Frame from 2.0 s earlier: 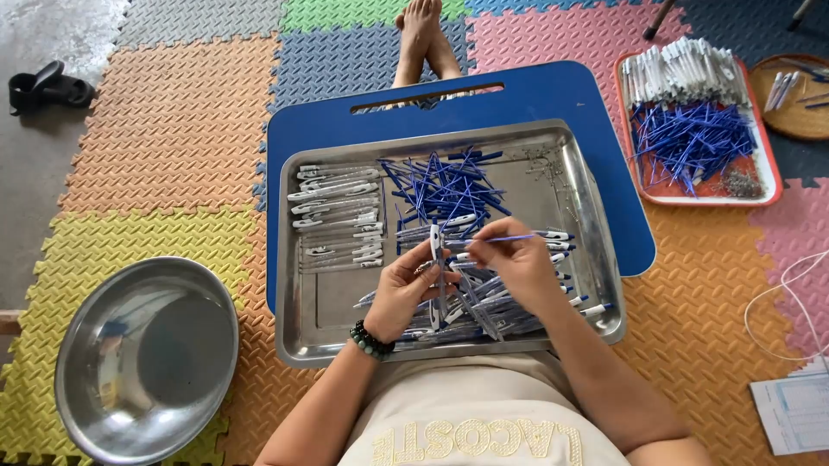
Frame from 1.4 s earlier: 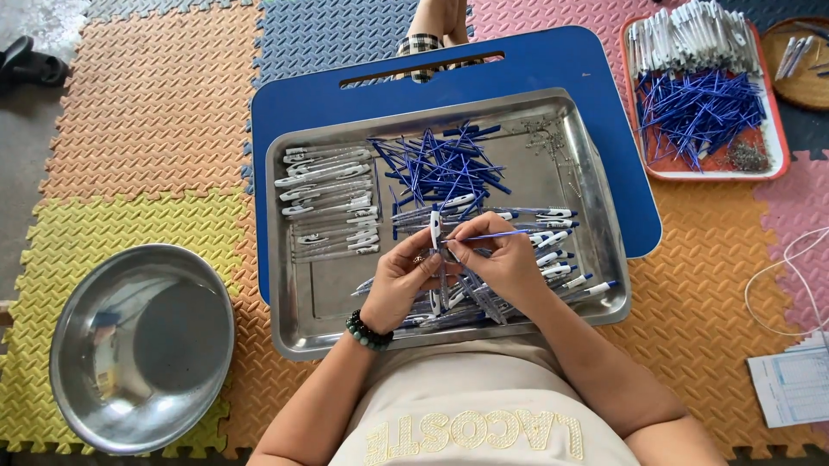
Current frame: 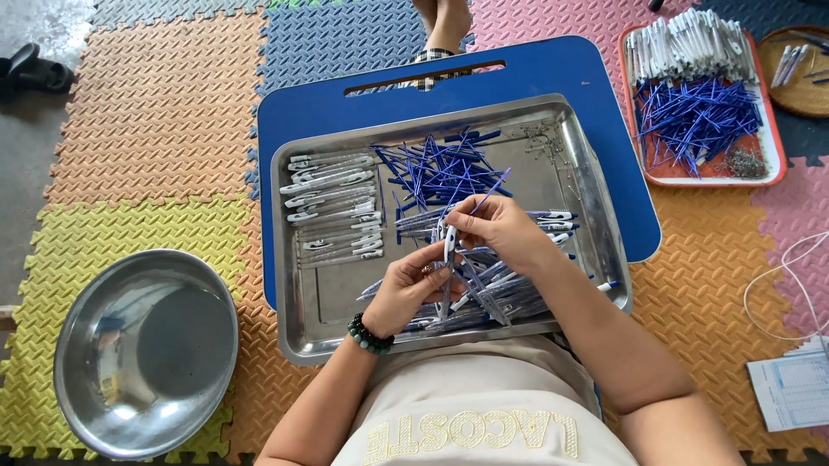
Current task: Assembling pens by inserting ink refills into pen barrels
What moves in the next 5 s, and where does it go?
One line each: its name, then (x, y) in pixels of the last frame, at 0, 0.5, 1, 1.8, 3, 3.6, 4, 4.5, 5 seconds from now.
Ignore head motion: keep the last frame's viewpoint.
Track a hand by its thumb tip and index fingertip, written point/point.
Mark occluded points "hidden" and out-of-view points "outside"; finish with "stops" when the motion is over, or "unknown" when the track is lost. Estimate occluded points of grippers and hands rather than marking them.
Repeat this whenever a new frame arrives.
clear pen barrel with white clip: (447, 269) (443, 276) (423, 265) (385, 255) (358, 237) (370, 250) (348, 252) (382, 261) (395, 251)
blue ink refill: (483, 198) (512, 121) (470, 124) hidden hidden hidden hidden hidden hidden
blue ink refill: hidden hidden hidden hidden (465, 209) (491, 208) (490, 211) (484, 215) (478, 220)
left hand: (444, 270)/(447, 241) (442, 276)/(442, 234) (417, 253)/(411, 211) (397, 232)/(408, 213) (391, 237)/(394, 236) (392, 252)/(394, 248) (385, 238)/(388, 233) (403, 253)/(405, 246) (405, 255)/(399, 247)
right hand: (451, 216)/(453, 218) (482, 123)/(474, 132) (451, 137)/(454, 159) (432, 212)/(421, 218) (434, 227)/(441, 223) (460, 227)/(465, 225) (458, 228)/(464, 229) (460, 231)/(461, 234) (451, 231)/(452, 241)

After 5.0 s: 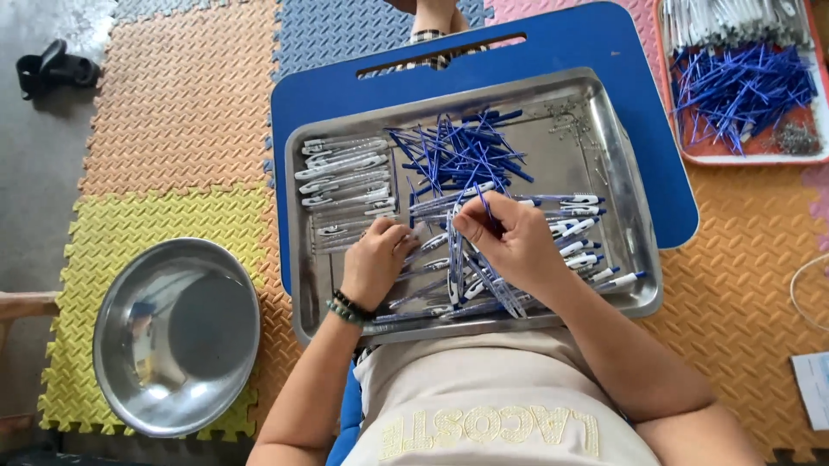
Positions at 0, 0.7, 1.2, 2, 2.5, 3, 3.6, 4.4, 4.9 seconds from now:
clear pen barrel with white clip: (404, 238) (408, 246) (346, 219) hidden hidden hidden hidden hidden hidden
clear pen barrel with white clip: hidden hidden hidden hidden hidden (429, 287) (396, 236) (436, 262) (437, 265)
blue ink refill: (484, 205) (465, 194) (400, 187) (566, 101) (537, 143) (535, 175) (526, 187) (486, 258) (488, 261)
left hand: (415, 242)/(409, 234) (424, 253)/(422, 235) (361, 210)/(363, 195) (378, 187)/(382, 173) (441, 255)/(426, 263) (438, 298)/(425, 290) (382, 244)/(378, 231) (418, 238)/(427, 215) (421, 240)/(429, 216)
right hand: (456, 217)/(457, 227) (443, 211)/(442, 204) (398, 205)/(403, 197) (561, 129)/(568, 126) (526, 162)/(511, 189) (502, 197)/(500, 193) (488, 206)/(490, 199) (442, 263)/(449, 258) (447, 264)/(453, 260)

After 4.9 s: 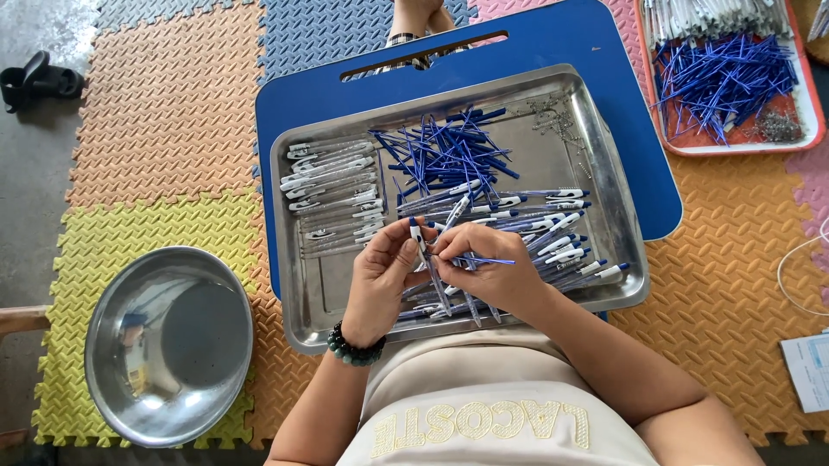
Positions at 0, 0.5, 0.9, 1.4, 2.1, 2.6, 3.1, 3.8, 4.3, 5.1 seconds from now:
clear pen barrel with white clip: (429, 265) (430, 264) (428, 262) (429, 274) (430, 301) (402, 280) (388, 299) (337, 236) stops
clear pen barrel with white clip: hidden hidden hidden hidden hidden hidden hidden (411, 248) (407, 247) (434, 253)
blue ink refill: (478, 260) (478, 259) (471, 285) hidden hidden hidden hidden hidden hidden hidden
blue ink refill: hidden hidden hidden hidden hidden hidden (447, 214) (605, 108) (580, 123) (482, 213)
left hand: (412, 240)/(419, 217) (412, 239)/(418, 216) (411, 236)/(410, 210) (414, 239)/(412, 220) (428, 256)/(433, 251) (404, 236)/(416, 234) (397, 241)/(408, 229) (413, 261)/(406, 246) (399, 252)/(409, 229) (430, 252)/(435, 226)
right hand: (438, 264)/(444, 260) (437, 264)/(443, 258) (434, 264)/(437, 269) (458, 179)/(507, 107) (480, 151)/(481, 135) (435, 224)/(416, 229) (472, 186)/(459, 192) (602, 101)/(599, 108) (580, 117)/(578, 118) (449, 231)/(457, 221)

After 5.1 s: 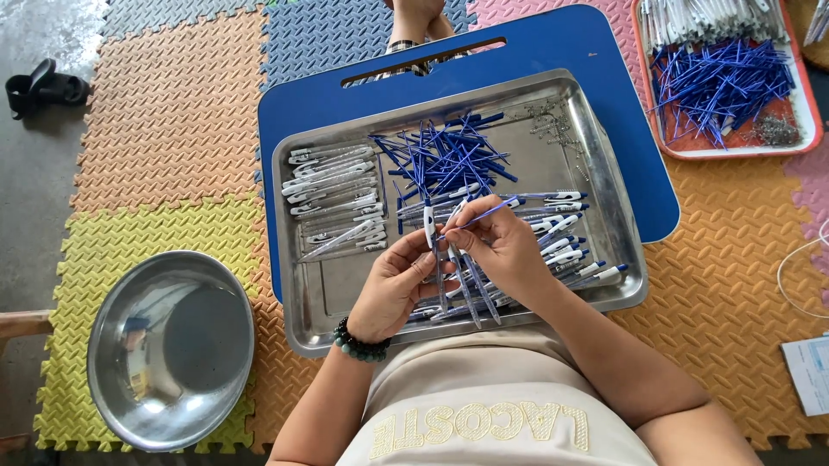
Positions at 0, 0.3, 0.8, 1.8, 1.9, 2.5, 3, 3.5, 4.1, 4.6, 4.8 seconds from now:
clear pen barrel with white clip: (435, 256) (438, 257) (437, 260) (444, 273) (444, 275) (442, 294) (420, 293) (366, 230) (328, 241) stops
blue ink refill: (482, 216) (482, 229) (485, 232) (477, 206) (478, 206) (481, 159) hidden hidden hidden hidden hidden
blue ink refill: hidden hidden hidden hidden hidden hidden (456, 215) (534, 160) (616, 117) (530, 166) (487, 193)
left hand: (431, 255)/(436, 229) (432, 258)/(438, 231) (432, 259)/(438, 234) (439, 268)/(445, 242) (442, 270)/(448, 245) (439, 285)/(447, 255) (421, 270)/(424, 258) (367, 241)/(367, 221) (422, 249)/(422, 233) (424, 254)/(428, 221) (433, 259)/(439, 227)
right hand: (450, 234)/(458, 224) (442, 244)/(457, 235) (444, 246)/(458, 237) (441, 209)/(443, 217) (445, 207)/(446, 217) (515, 136)/(495, 148) (462, 201)/(451, 205) (546, 149)/(539, 148) (617, 113)/(608, 112) (510, 173)/(505, 177) (470, 205)/(469, 202)

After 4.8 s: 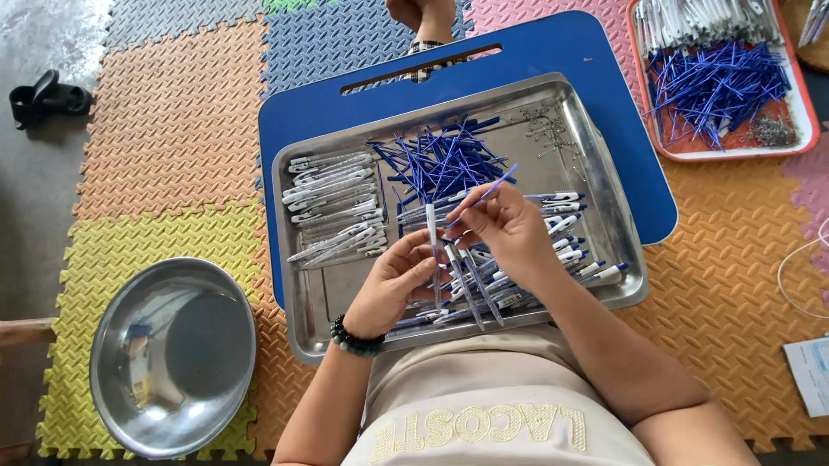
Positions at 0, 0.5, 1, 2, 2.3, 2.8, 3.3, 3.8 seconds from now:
clear pen barrel with white clip: (434, 252) (436, 254) (435, 253) (444, 258) (431, 255) (429, 239) (429, 225) (428, 230)
blue ink refill: (483, 195) (489, 230) (484, 238) (491, 191) (488, 177) (481, 197) (488, 185) (472, 200)
left hand: (432, 262)/(437, 230) (436, 262)/(442, 228) (436, 263)/(439, 228) (440, 275)/(446, 242) (426, 263)/(436, 231) (429, 239)/(440, 224) (428, 233)/(437, 216) (423, 239)/(431, 224)
right hand: (467, 208)/(466, 204) (444, 243)/(454, 235) (438, 243)/(446, 241) (447, 202)/(450, 214) (442, 183)/(444, 193) (443, 203)/(441, 194) (439, 198)/(444, 190) (439, 202)/(438, 198)

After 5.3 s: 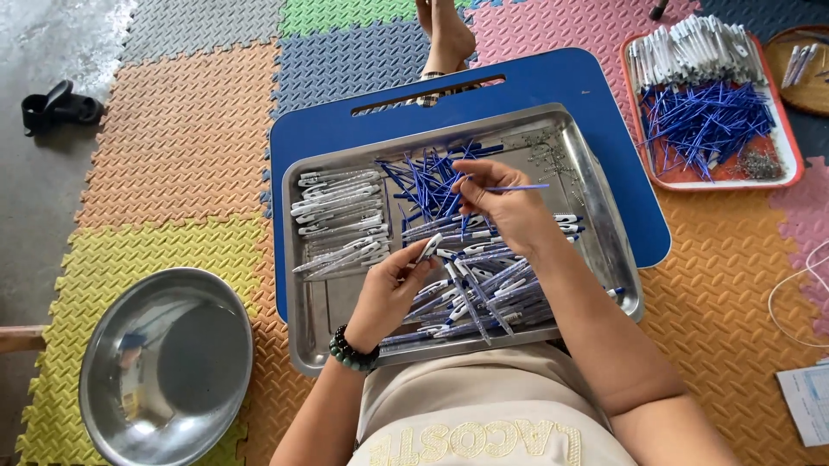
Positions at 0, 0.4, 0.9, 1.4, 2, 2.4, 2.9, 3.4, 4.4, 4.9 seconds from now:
clear pen barrel with white clip: (420, 259) (419, 280) (392, 276) (378, 280) (336, 227) hidden hidden hidden hidden hidden
clear pen barrel with white clip: hidden hidden hidden hidden (415, 300) (415, 300) (423, 293) (423, 265) (430, 271) (430, 270)
blue ink refill: hidden hidden hidden (438, 236) (580, 150) (605, 140) (613, 154) (472, 230) (472, 249) (471, 271)
left hand: (426, 266)/(431, 238) (420, 271)/(399, 226) (395, 256)/(412, 254) (384, 260)/(398, 257) (332, 233)/(342, 219) (388, 254)/(393, 238) (424, 300)/(425, 287) (421, 271)/(409, 233) (432, 274)/(415, 236) (426, 271)/(418, 239)
right hand: (460, 183)/(457, 165) (456, 179)/(477, 130) (436, 238)/(414, 242) (447, 226)/(427, 227) (582, 143)/(564, 147) (598, 134)/(584, 137) (576, 147)/(582, 149) (436, 250)/(441, 241) (436, 255)/(442, 251) (445, 257)/(430, 259)

